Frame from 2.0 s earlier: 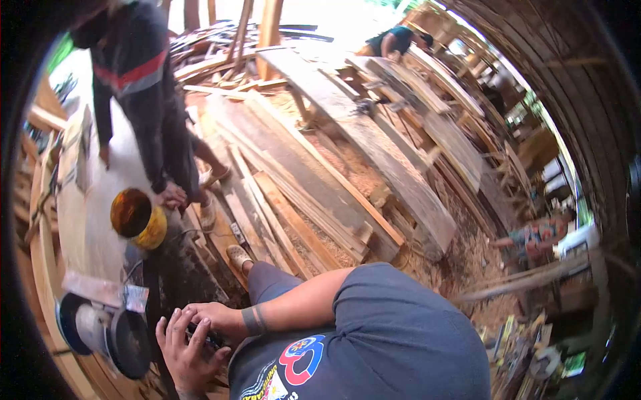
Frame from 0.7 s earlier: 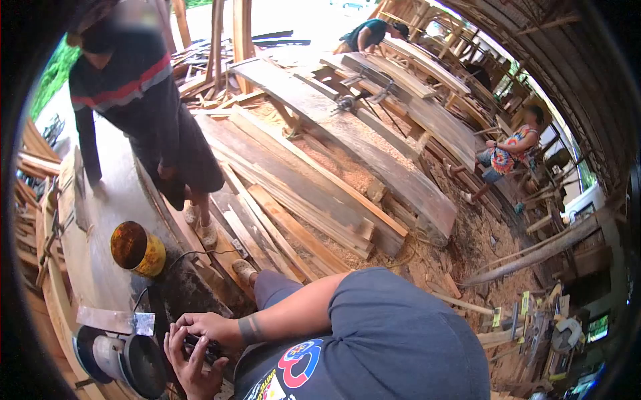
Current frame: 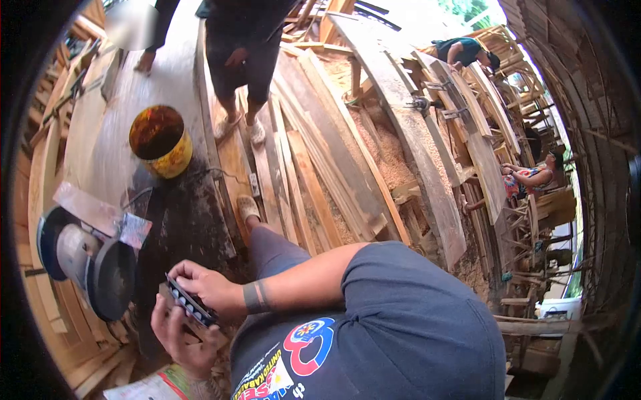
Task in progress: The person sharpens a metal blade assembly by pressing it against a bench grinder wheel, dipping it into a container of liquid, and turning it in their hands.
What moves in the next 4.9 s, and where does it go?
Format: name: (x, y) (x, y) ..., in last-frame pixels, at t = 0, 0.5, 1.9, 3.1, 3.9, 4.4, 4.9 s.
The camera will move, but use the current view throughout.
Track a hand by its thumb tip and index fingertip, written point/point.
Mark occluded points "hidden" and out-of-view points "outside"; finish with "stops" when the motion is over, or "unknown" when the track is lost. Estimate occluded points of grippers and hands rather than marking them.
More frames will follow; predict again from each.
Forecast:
metal planer blade assembly: (188, 302) (182, 328) (172, 320) (180, 323) (152, 130) hidden hidden
left hand: (214, 327)/(174, 305) (171, 330)/(182, 312) (169, 330)/(161, 307) (157, 309)/(167, 299) (170, 130)/(144, 130) (169, 155)/(167, 149) (165, 150)/(166, 142)
right hand: (175, 278)/(169, 278) (171, 318)/(160, 309) (241, 272)/(245, 265) (243, 265)/(244, 260) (240, 261)/(246, 256) (250, 246)/(254, 241) (247, 238)/(254, 233)

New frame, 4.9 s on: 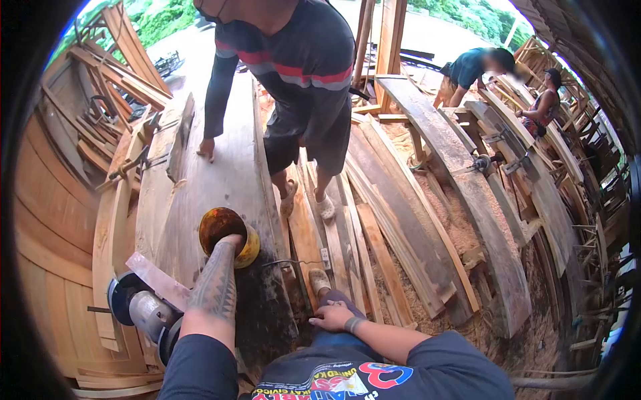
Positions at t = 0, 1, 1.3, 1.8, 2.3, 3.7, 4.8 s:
metal planer blade assembly: hidden (226, 259) (226, 303) (211, 363) (191, 354) (186, 334) (184, 358)
left hand: (235, 238)/(236, 229) (209, 253)/(220, 251) (211, 298)/(221, 295) (207, 380)/(205, 374) (193, 368)/(189, 367) (187, 348)/(187, 351) (185, 369)/(182, 370)
right hand: (310, 322)/(317, 316) (271, 266)/(272, 261) (225, 293)/(214, 276) (213, 355)/(215, 344) (196, 346)/(193, 335) (194, 324)/(190, 314) (188, 349)/(182, 340)

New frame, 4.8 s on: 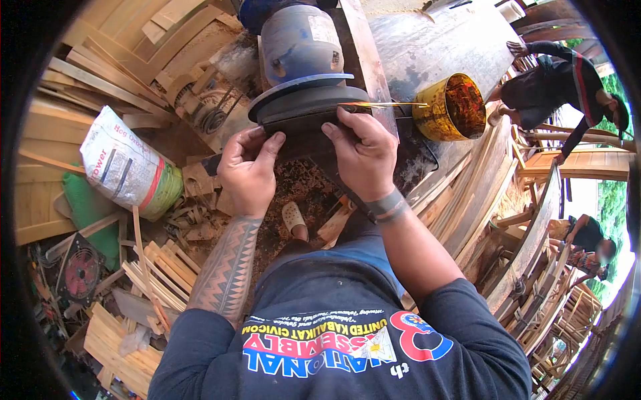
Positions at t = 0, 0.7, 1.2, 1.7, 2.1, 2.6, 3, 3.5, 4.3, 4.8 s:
metal planer blade assembly: (301, 125) (350, 113) (328, 117) (308, 123) (310, 122) (346, 113) (351, 113) (328, 116) (317, 119) (329, 118)
left hand: (277, 135)/(263, 130) (330, 125)/(315, 119) (306, 128)/(289, 123) (284, 133)/(271, 130) (287, 133)/(271, 128) (325, 125)/(309, 121) (331, 125)/(314, 119) (307, 129)/(289, 124) (295, 132)/(278, 128) (308, 129)/(290, 125)
right hand: (329, 126)/(339, 112) (374, 120)/(382, 109) (354, 122)/(365, 109) (336, 125)/(347, 111) (338, 124)/(347, 110) (372, 119)/(381, 108) (377, 120)/(384, 109) (353, 123)/(364, 110) (344, 124)/(353, 111) (356, 122)/(365, 109)

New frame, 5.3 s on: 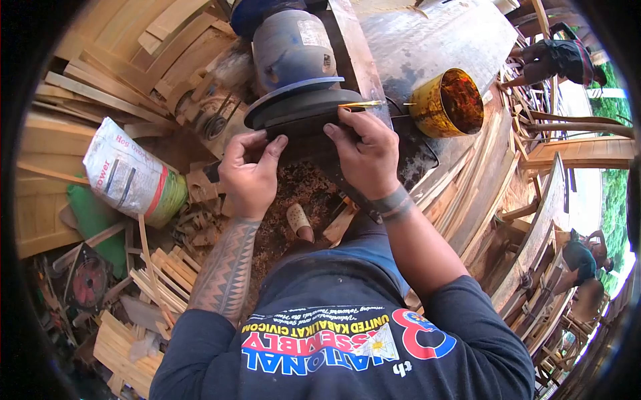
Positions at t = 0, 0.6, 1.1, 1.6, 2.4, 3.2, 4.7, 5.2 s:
metal planer blade assembly: (302, 125) (330, 116) (299, 127) (344, 216) (377, 238) (389, 250) stops
left hand: (281, 139)/(265, 135) (311, 131)/(293, 127) (277, 140)/(262, 138) (328, 258)/(326, 271) (357, 284)/(366, 295) (366, 287)/(367, 295) (375, 299)/(381, 302) (381, 294)/(383, 298)
right hand: (330, 128)/(340, 113) (358, 122)/(367, 109) (325, 130)/(337, 115) (361, 202)/(370, 175) (396, 215)/(399, 186) (410, 227)/(416, 204) (405, 227)/(401, 195) (402, 223)/(394, 186)

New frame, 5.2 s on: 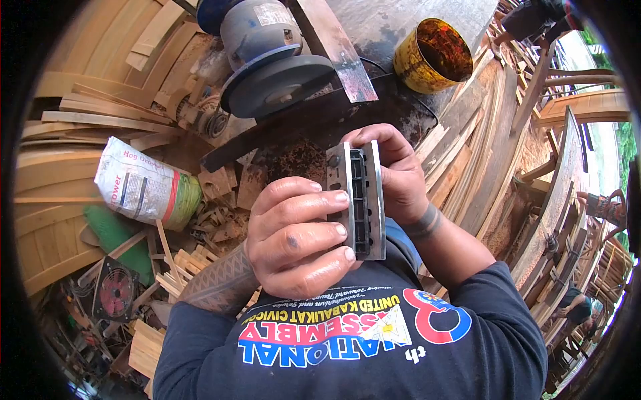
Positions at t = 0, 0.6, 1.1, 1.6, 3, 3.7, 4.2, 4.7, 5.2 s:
metal planer blade assembly: (357, 201) (348, 204) (343, 203) (342, 212) (347, 220) (336, 221) (351, 199) (451, 39) (445, 44)
left hand: (358, 254)/(350, 254) (360, 255)/(353, 229) (358, 250)/(345, 222) (358, 253)/(344, 211) (366, 249)/(384, 245) (359, 259)/(372, 226) (373, 236)/(371, 189) (366, 211)/(363, 178) (331, 220)/(324, 202)
right hand: (370, 170)/(360, 134) (357, 176)/(345, 143) (351, 175)/(341, 141) (348, 185)/(333, 150) (354, 189)/(340, 160) (345, 191)/(331, 157) (366, 168)/(355, 142) (461, 24)/(453, 18) (427, 63)/(427, 60)

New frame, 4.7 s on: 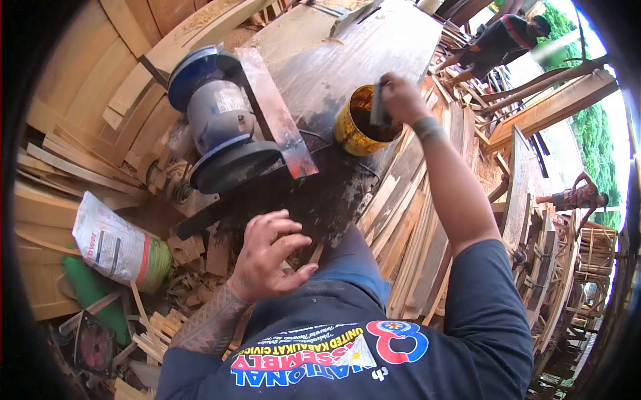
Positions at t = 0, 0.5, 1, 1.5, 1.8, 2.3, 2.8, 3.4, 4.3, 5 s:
metal planer blade assembly: (381, 104) (375, 110) (370, 116) (371, 109) (376, 107) (367, 126) (247, 233) (234, 187) (242, 174) (234, 178)
left hand: (311, 268)/(304, 243) (286, 278)/(279, 264) (287, 272)/(282, 257) (290, 269)/(287, 254) (294, 267)/(288, 256) (277, 248)/(278, 244) (232, 247)/(223, 236) (220, 204)/(209, 202) (228, 187)/(217, 186) (223, 192)/(210, 191)
right hand: (388, 88)/(382, 83) (366, 126)/(366, 122) (373, 103)/(382, 93) (369, 113)/(377, 100) (374, 110)/(380, 99) (362, 132)/(375, 117) (259, 236)/(271, 216) (256, 189)/(265, 173) (263, 170)/(271, 158) (254, 173)/(260, 161)

